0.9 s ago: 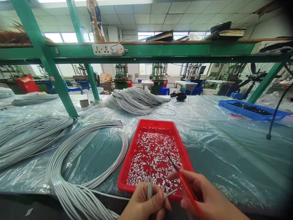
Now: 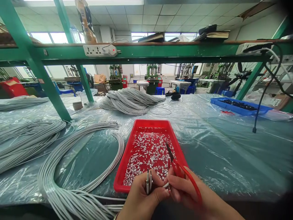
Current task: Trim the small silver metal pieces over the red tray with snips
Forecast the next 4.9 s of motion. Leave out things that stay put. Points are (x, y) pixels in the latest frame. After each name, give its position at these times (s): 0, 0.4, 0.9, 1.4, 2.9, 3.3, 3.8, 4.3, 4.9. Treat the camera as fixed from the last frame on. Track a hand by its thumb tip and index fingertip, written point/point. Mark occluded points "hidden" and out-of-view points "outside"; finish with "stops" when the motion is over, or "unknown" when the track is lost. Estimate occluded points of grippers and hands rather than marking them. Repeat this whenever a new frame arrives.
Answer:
red-handled snips: (181, 174) (183, 172) (180, 170) (179, 166) (176, 162) (179, 166) (175, 163) (175, 166) (177, 171)
bunch of grey cables: (150, 185) (147, 179) (148, 178) (149, 175) (147, 175) (149, 173) (152, 179) (146, 174) (150, 174)
left hand: (169, 187)/(161, 192) (166, 178)/(158, 183) (164, 173)/(160, 180) (166, 172)/(159, 179) (164, 173)/(160, 179) (163, 170)/(160, 179) (168, 181)/(166, 190) (158, 171)/(156, 177) (162, 169)/(162, 177)

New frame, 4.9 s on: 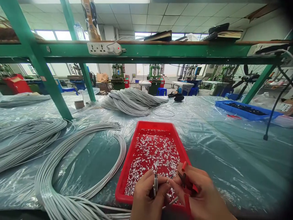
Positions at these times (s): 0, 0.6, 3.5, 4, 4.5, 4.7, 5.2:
red-handled snips: (187, 183) (187, 177) hidden hidden hidden (192, 208) (199, 176)
bunch of grey cables: (156, 185) (151, 181) (158, 196) (157, 196) (156, 196) (156, 195) (155, 191)
left hand: (170, 181)/(169, 189) (166, 175)/(163, 174) (177, 189)/(174, 190) (176, 191)/(173, 193) (175, 191)/(173, 193) (175, 190)/(173, 193) (174, 185)/(171, 186)
right hand: (173, 187)/(183, 194) (183, 187)/(177, 163) unknown

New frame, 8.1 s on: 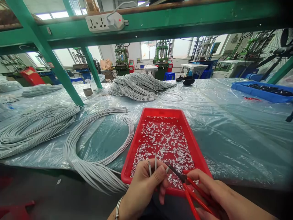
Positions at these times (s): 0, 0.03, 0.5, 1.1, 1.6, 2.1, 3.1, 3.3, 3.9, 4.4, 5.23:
red-handled snips: hidden hidden hidden (207, 169) (193, 178) (194, 174) (190, 166) (191, 172) (179, 157) (190, 166) (187, 167)
left hand: (167, 165)/(166, 174) (166, 165)/(166, 174) (170, 166)/(169, 175) (162, 164)/(164, 170) (168, 166)/(166, 171) (168, 167)/(167, 173) (169, 162)/(171, 167) (170, 163)/(172, 166) (168, 153)/(169, 158) (171, 160)/(171, 164) (172, 160)/(171, 168)

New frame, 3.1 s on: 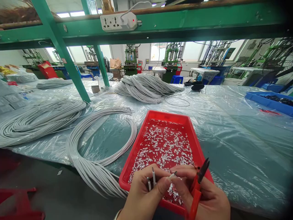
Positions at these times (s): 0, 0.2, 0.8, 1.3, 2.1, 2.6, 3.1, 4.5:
red-handled snips: (197, 185) (198, 193) (185, 172) (197, 185) (194, 186) (193, 190) (192, 193) (205, 188)
left hand: (172, 176)/(174, 182) (174, 178)/(176, 181) (173, 166)/(173, 171) (175, 175)/(175, 179) (177, 177)/(175, 183) (174, 173)/(172, 180) (165, 176)/(170, 185) (178, 178)/(179, 183)
right hand: (173, 176)/(174, 175) (176, 176)/(174, 176) (178, 170)/(175, 168) (173, 180)/(173, 170) (177, 183)/(186, 193) unknown

